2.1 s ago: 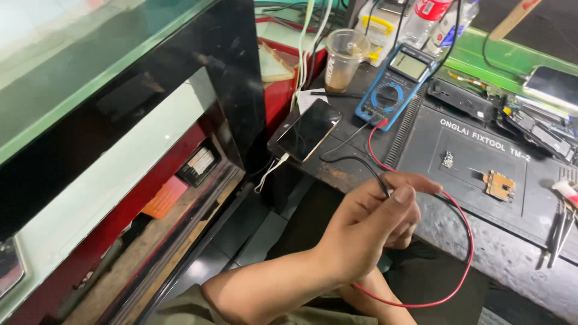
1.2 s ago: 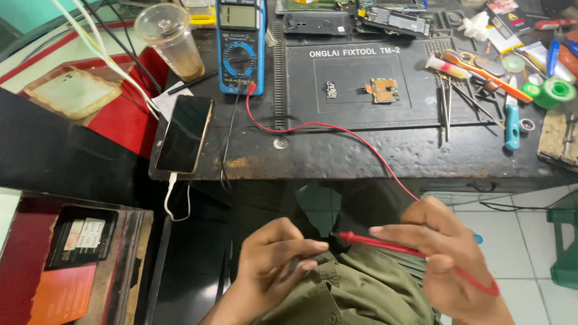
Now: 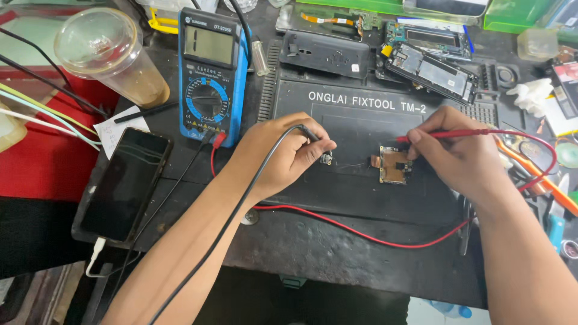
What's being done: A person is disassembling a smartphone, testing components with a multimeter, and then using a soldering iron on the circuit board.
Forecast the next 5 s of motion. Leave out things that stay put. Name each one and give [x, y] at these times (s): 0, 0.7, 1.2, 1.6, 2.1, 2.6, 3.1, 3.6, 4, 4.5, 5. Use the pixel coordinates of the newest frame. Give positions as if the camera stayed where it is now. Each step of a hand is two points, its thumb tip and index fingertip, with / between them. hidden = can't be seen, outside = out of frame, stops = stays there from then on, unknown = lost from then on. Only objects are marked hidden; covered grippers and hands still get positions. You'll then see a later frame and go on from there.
black multimeter probe: [312, 135] [310, 132] [307, 129] [305, 128] [305, 127] [304, 126] [302, 123] [303, 125] [303, 125] [304, 126] [306, 120]
red multimeter probe: [443, 135] [448, 136] [450, 137] [451, 137] [442, 141] [439, 141] [440, 140] [440, 142] [438, 145] [432, 149] [434, 142]
left hand: [332, 150]/[318, 164] [329, 144]/[310, 163] [327, 142]/[315, 152] [325, 140]/[317, 146] [325, 140]/[317, 145] [324, 140]/[317, 143] [323, 138]/[314, 146] [323, 140]/[316, 143] [324, 139]/[317, 142] [323, 139]/[318, 142] [319, 136]/[317, 142]
right hand: [415, 137]/[420, 148] [417, 140]/[427, 154] [419, 139]/[428, 153] [418, 140]/[429, 154] [411, 146]/[419, 155] [410, 145]/[419, 157] [410, 146]/[417, 155] [409, 146]/[419, 158] [406, 150]/[417, 161] [400, 154]/[409, 162] [405, 145]/[410, 157]

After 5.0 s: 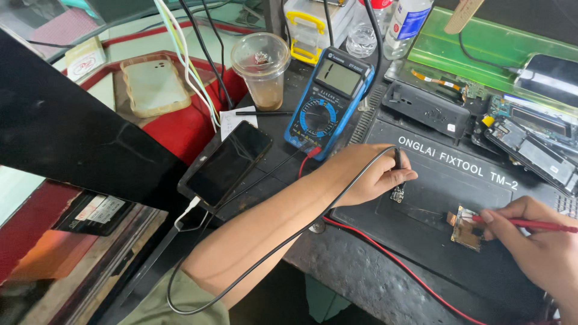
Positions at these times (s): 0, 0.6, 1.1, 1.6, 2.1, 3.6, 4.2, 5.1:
black multimeter probe: [398, 161] [396, 166] [398, 164] [398, 163] [399, 165] [401, 166] [400, 165] [407, 173]
red multimeter probe: [522, 223] [522, 230] [525, 228] [524, 226] [523, 227] [516, 225] [519, 225] [531, 238]
left hand: [408, 178]/[401, 183] [413, 184]/[401, 187] [414, 183]/[402, 187] [413, 182]/[401, 184] [415, 184]/[398, 192] [412, 187]/[404, 190] [411, 186]/[402, 190] [419, 193]/[409, 197]
right hand: [487, 216]/[489, 230] [484, 224]/[493, 236] [487, 222]/[492, 237] [488, 221]/[492, 237] [488, 222]/[493, 237] [493, 221]/[497, 225] [491, 220]/[496, 229] [496, 231]/[500, 244]

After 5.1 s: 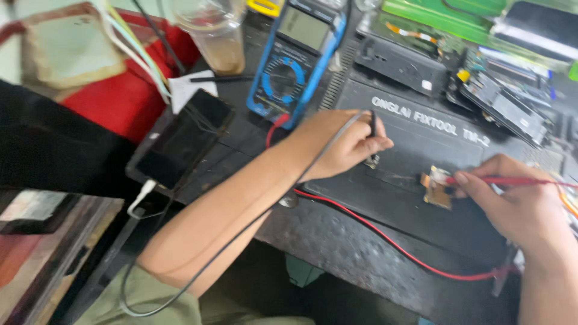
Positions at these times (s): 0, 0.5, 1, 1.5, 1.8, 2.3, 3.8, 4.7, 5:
black multimeter probe: [373, 126] [365, 124] [369, 123] [375, 122] [367, 124] [371, 123] [348, 127] [144, 316] [163, 283]
red multimeter probe: [492, 181] [488, 173] [490, 175] [482, 171] [487, 176] [493, 173] outside [206, 289] [175, 293]
blue multimeter with rotary dial: [289, 68] [289, 68] [289, 68] [289, 68] [289, 68] [289, 68] [289, 68] [289, 68] [289, 53]
left hand: [386, 147]/[376, 152] [382, 142]/[368, 150] [383, 145]/[375, 152] [385, 144]/[367, 154] [385, 145]/[369, 153] [388, 143]/[370, 150] [370, 142]/[385, 173] [157, 321]/[164, 308] [176, 275]/[175, 283]
right hand: [460, 177]/[464, 189] [452, 173]/[459, 182] [457, 173]/[461, 181] [464, 171]/[462, 170] [454, 175]/[460, 183] [458, 172]/[463, 183] outside/[567, 217] [233, 201]/[242, 196] [281, 81]/[300, 77]

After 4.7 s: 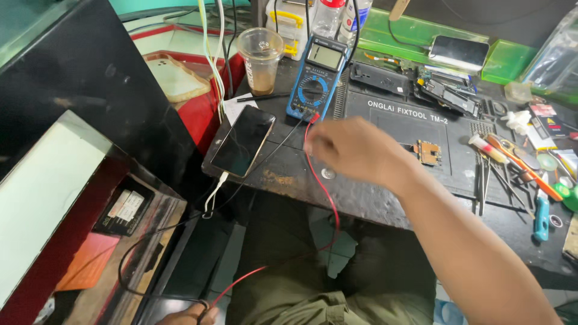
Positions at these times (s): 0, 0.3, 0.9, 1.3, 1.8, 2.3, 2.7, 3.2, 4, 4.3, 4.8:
black multimeter probe: [202, 313] [194, 305] hidden hidden hidden hidden hidden hidden hidden hidden hidden
red multimeter probe: [246, 293] [207, 314] hidden hidden hidden hidden hidden hidden hidden hidden hidden
copper-shielded phone motherboard: [428, 153] [428, 153] [428, 153] [428, 153] [428, 153] [428, 153] [428, 153] [437, 149] [434, 142] [438, 132] [442, 130]
left hand: [217, 315]/[218, 306] [207, 295]/[206, 305] [221, 291]/[222, 299] [226, 301]/[224, 309] [249, 286]/[240, 295] [316, 92]/[305, 94] [318, 86]/[305, 92] [474, 93]/[448, 101] [422, 115]/[410, 126] [387, 115]/[389, 118] [377, 147]/[382, 132]
right hand: [314, 156]/[311, 160] [311, 96]/[323, 93] [315, 89]/[325, 101] [325, 98]/[336, 116] [451, 108]/[461, 123] [475, 124]/[480, 142] [484, 117]/[490, 131] [439, 167]/[440, 142] [439, 159]/[437, 136] [445, 149]/[446, 119] [461, 135]/[454, 124]

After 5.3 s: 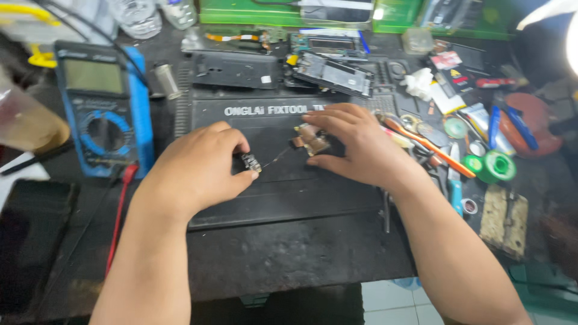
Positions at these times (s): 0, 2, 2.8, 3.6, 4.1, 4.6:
small black circuit board: [251, 162] [255, 180] [269, 182] stops
blue-handled soldering iron: hidden hidden [378, 266] [341, 244] [330, 240] [330, 238]
left hand: [253, 180]/[243, 163] [233, 173]/[258, 160] [271, 178]/[275, 181] [272, 173]/[272, 179] [272, 170]/[271, 177] [274, 169]/[274, 174]

